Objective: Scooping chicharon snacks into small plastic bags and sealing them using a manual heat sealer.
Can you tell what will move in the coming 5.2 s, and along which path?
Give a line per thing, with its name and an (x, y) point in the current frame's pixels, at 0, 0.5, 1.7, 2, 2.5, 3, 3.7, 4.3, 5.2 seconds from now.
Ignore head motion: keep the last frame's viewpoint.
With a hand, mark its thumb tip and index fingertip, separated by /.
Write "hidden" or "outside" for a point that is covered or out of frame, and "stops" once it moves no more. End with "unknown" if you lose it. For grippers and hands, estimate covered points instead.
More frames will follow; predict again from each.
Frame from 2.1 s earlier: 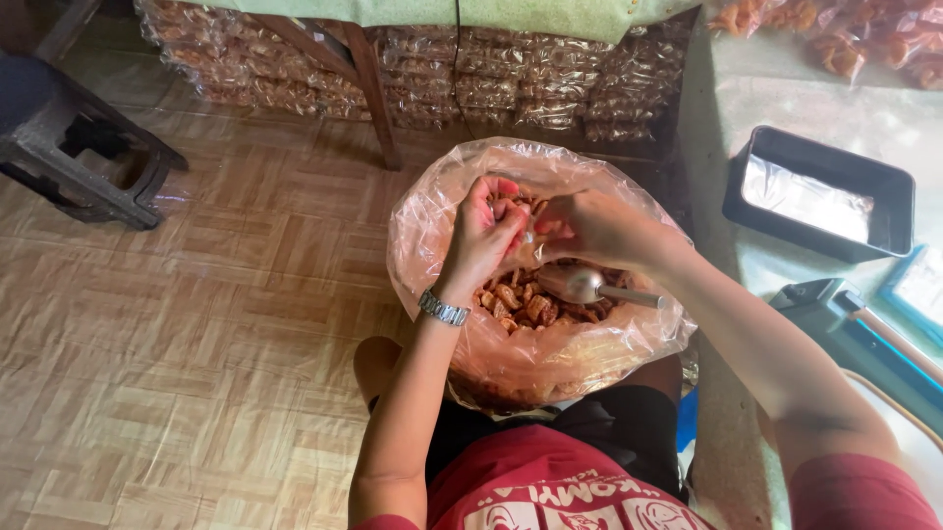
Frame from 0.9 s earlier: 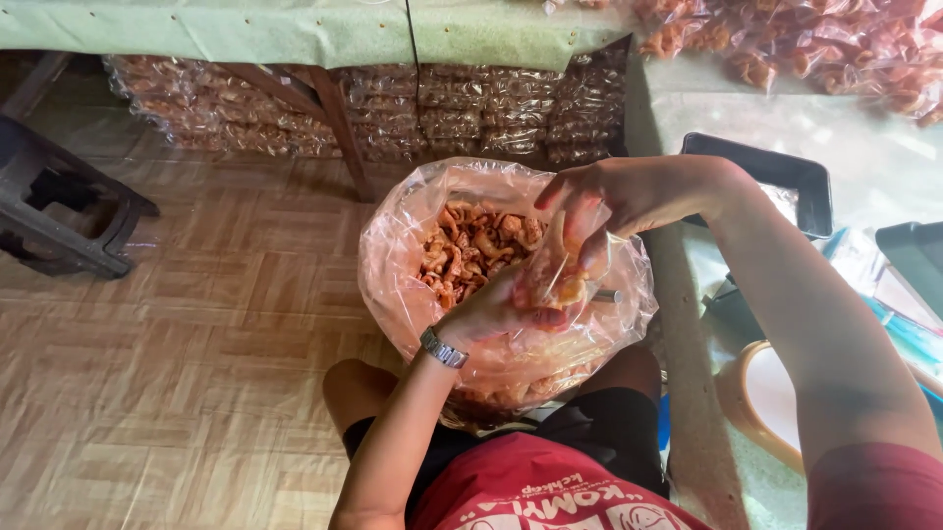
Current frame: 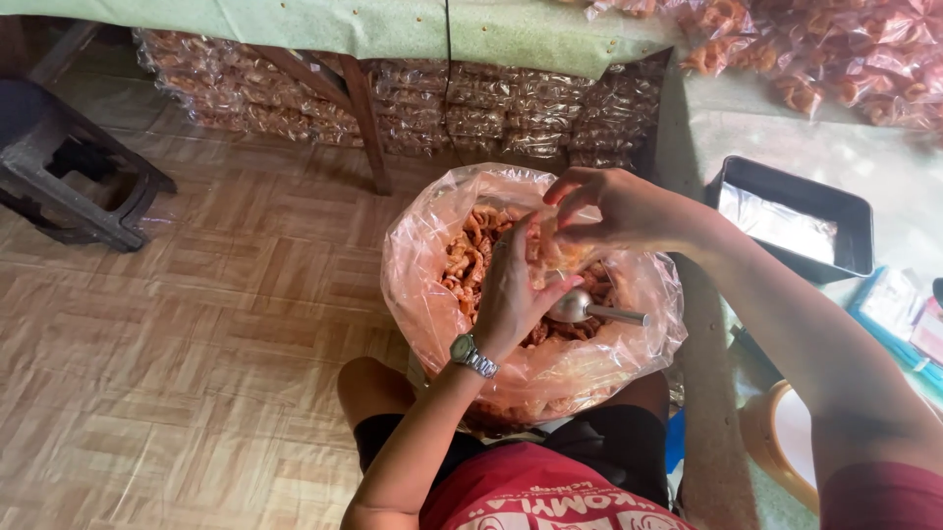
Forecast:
small clear plastic snack bag: (551, 250) (549, 246) (520, 237) (603, 225) (490, 212) (372, 286) (436, 264) (468, 253) (563, 297)
curled chicharon piece: hidden hidden hidden hidden hidden (482, 245) (493, 172) hidden hidden
left hand: (584, 280)/(541, 210) (572, 267)/(532, 204) (495, 250)/(556, 236) (600, 265)/(593, 197) (538, 279)/(503, 235) (427, 323)/(393, 281) (454, 301)/(422, 260) (494, 291)/(454, 231) (587, 352)/(566, 252)
right hand: (557, 241)/(563, 237) (578, 228)/(570, 236) (587, 282)/(586, 162) (577, 292)/(650, 176) (561, 276)/(557, 190) (497, 266)/(482, 262) (492, 183)/(488, 183) (496, 230)/(486, 226) (585, 303)/(578, 294)

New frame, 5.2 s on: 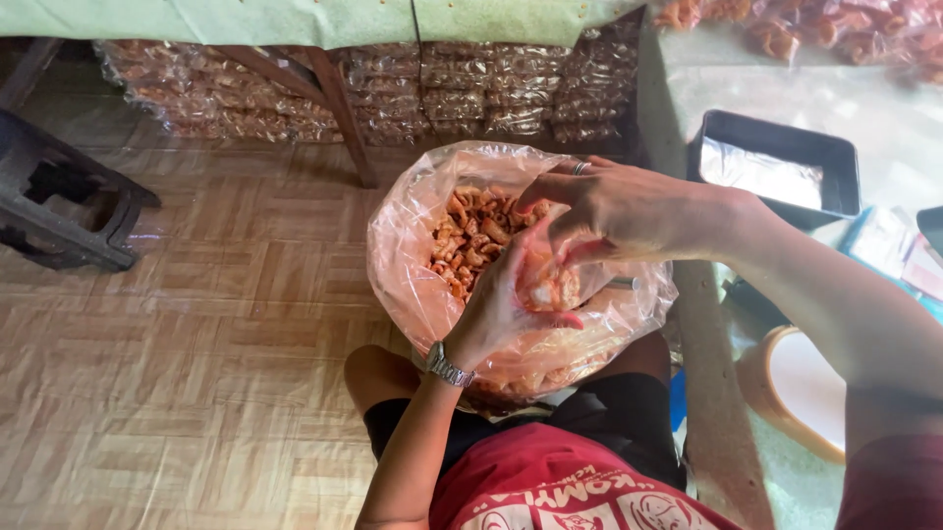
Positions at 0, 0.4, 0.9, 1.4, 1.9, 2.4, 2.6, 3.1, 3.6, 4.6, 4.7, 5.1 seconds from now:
small clear plastic snack bag: (548, 272) (686, 263) (899, 358) (892, 339) (913, 342) (891, 341) (902, 338) (901, 347) (907, 352) (820, 346) stops
left hand: (578, 325)/(547, 227) (712, 347)/(681, 225) (849, 412)/(867, 305) (886, 374)/(868, 314) (895, 358)/(894, 330) (906, 348)/(923, 322) (889, 322)/(916, 304) (902, 337)/(896, 326) (928, 332)/(920, 324) (818, 274)/(808, 263) (815, 274)/(806, 261) (818, 280)/(822, 292)
right hand: (569, 276)/(561, 267) (721, 351)/(692, 245) outside/(933, 323) (921, 400)/(882, 351) (909, 362)/(930, 341) (878, 345)/(918, 328) (908, 346)/(940, 334) (925, 344)/(931, 334) (923, 343)/(927, 337) (891, 327)/(885, 334) (890, 327)/(887, 334) (891, 352)/(890, 347)

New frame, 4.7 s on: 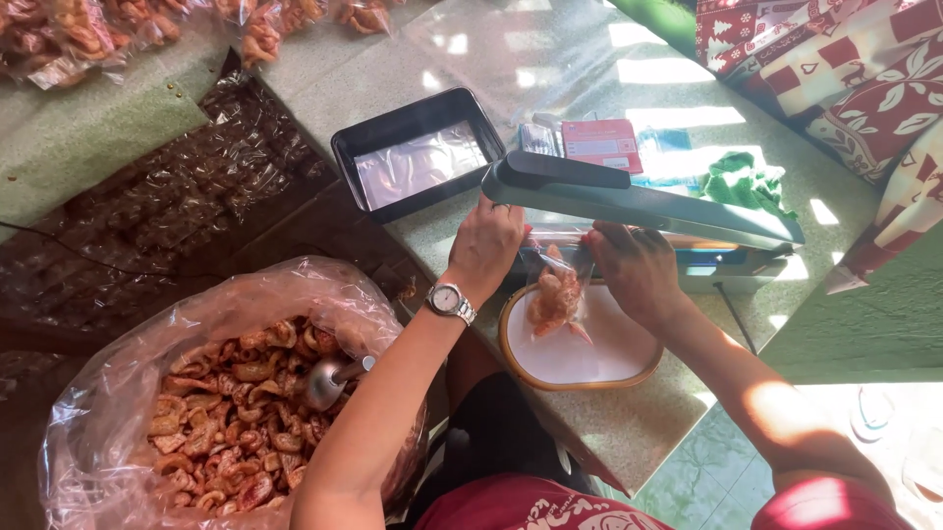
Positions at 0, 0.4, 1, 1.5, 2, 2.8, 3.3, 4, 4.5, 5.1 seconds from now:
small clear plastic snack bag: (557, 294) (563, 293) (565, 301) (568, 303) (568, 299) (567, 288) (568, 282) (366, 358) (213, 81) hidden
teal heat sealer with hinged arm: (639, 206) (639, 206) (633, 243) (636, 240) (640, 236) (651, 227) (635, 203) stops
left hand: (524, 223)/(509, 220) (526, 231)/(537, 237) (524, 179)/(531, 195) (538, 163)/(525, 185) (561, 160)/(528, 184) (588, 138)/(550, 147) (551, 228)/(534, 227) (402, 333)/(382, 314) outside outside
right hand: (593, 237)/(596, 242) (610, 250)/(608, 245) (531, 151)/(547, 107) (558, 167)/(554, 128) (592, 277)/(575, 298) (579, 276)/(570, 305) (576, 283)/(568, 300) (408, 386)/(386, 334) (317, 142)/(299, 146) (402, 194)/(421, 185)

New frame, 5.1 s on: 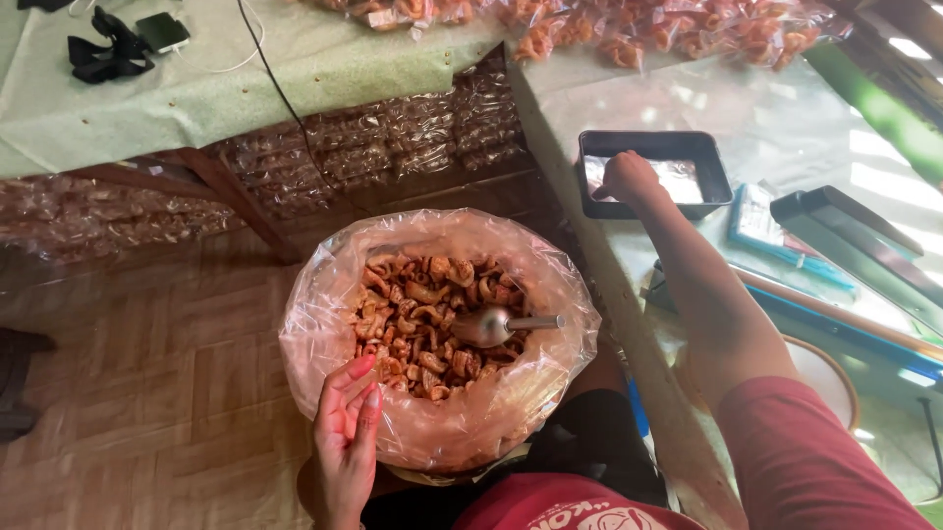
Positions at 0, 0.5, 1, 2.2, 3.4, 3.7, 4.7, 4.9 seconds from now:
small clear plastic snack bag: (656, 180) (650, 179) (585, 134) (312, 400) (317, 364) (309, 408) (360, 371) (374, 343)
metal scoop: (488, 325) (488, 325) (488, 325) (455, 328) (484, 329) (486, 335) (476, 325) (474, 316)
left hand: (374, 395)/(370, 363) (399, 391)/(399, 365) (438, 352)/(438, 327) (334, 428)/(319, 437) (319, 425)/(315, 417) (320, 422)/(321, 415) (367, 375)/(372, 364) (383, 356)/(387, 344)
right hand: (593, 198)/(617, 195) (598, 191)/(609, 187) (587, 144)/(590, 142) (479, 307)/(467, 305) (510, 319)/(494, 316) (506, 323)/(490, 327) (515, 315)/(497, 309) (518, 301)/(502, 294)

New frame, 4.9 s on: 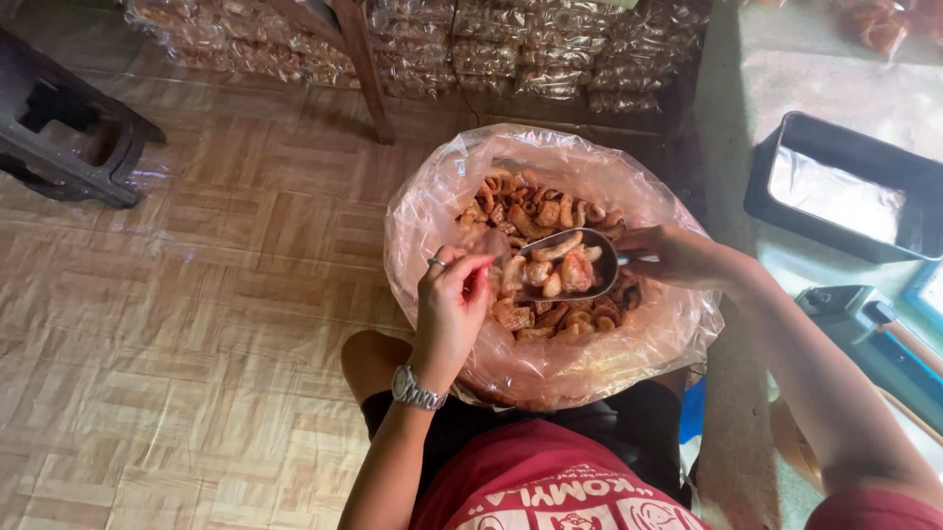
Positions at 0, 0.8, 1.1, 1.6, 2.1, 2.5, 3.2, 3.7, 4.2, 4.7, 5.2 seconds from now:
small clear plastic snack bag: (486, 258) (508, 230) (519, 218) (543, 236) (540, 234) (550, 242) (823, 334) (932, 390) (915, 402) (918, 415) (911, 453)
metal scoop: (569, 266) (616, 241) (615, 254) (607, 249) (645, 223) (585, 284) (595, 286) stops
scoopful of chicharon: (554, 269) (607, 240) (597, 254) (576, 252) (527, 249) (537, 249) (809, 349) (922, 397) (903, 406) (902, 424) (903, 449)
left hand: (482, 272)/(492, 263) (512, 257)/(516, 236) (530, 249)/(538, 231) (567, 243)/(562, 238) (519, 226)/(516, 233) (529, 228)/(529, 229) (817, 385)/(858, 312) outside (933, 399)/outside outside outside
right hand: (625, 271)/(609, 256) (676, 265)/(662, 244) (684, 277)/(669, 251) (687, 264)/(671, 253) (737, 255)/(722, 247) (638, 284)/(625, 279) outside (890, 436)/outside outside outside outside

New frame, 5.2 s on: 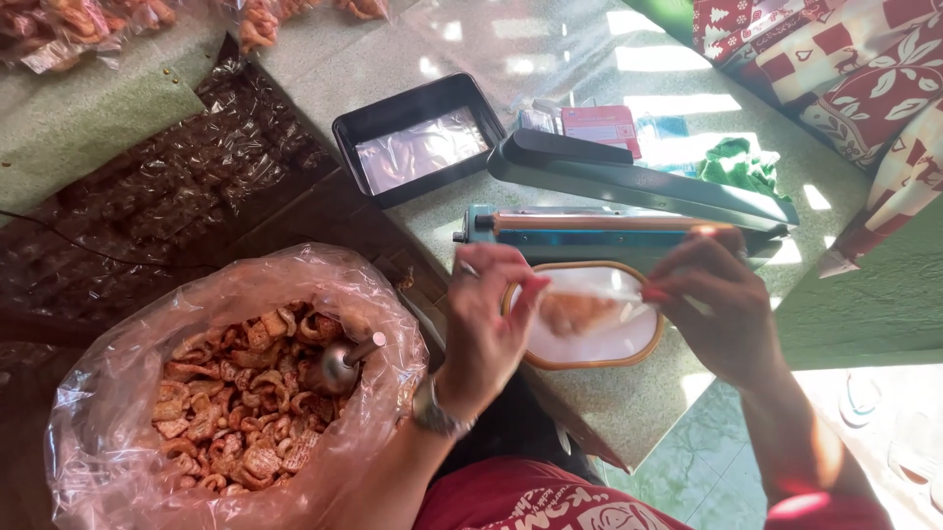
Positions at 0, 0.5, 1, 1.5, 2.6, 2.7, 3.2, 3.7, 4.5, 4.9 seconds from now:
small clear plastic snack bag: (581, 311) (554, 279) (563, 277) (557, 277) (574, 279) (579, 276) (566, 276) (560, 264) (557, 266) (430, 306)
teal heat sealer with hinged arm: (638, 188) (638, 188) (638, 188) (638, 188) (641, 222) (640, 221) (647, 221) (642, 189) stops
scoopful of chicharon: (575, 312) (555, 282) (563, 281) (555, 281) (573, 276) (576, 274) (564, 279) (559, 272) (557, 266) (432, 311)
left hand: (553, 277)/(538, 281) (527, 214)/(504, 214) (528, 222)/(540, 226) (538, 185)/(554, 185) (552, 148)/(527, 167) (552, 148)/(527, 169) (554, 156)/(531, 168) (515, 79)/(525, 67) (522, 187)/(512, 175) (420, 308)/(409, 273)
right hand: (636, 287)/(640, 290) (587, 226)/(589, 226) (597, 229)/(603, 232) (629, 86)/(630, 23) (618, 257)/(584, 277) (595, 248)/(562, 271) (556, 257)/(564, 272) (565, 248)/(561, 271) (561, 273)/(557, 263) (447, 331)/(433, 280)

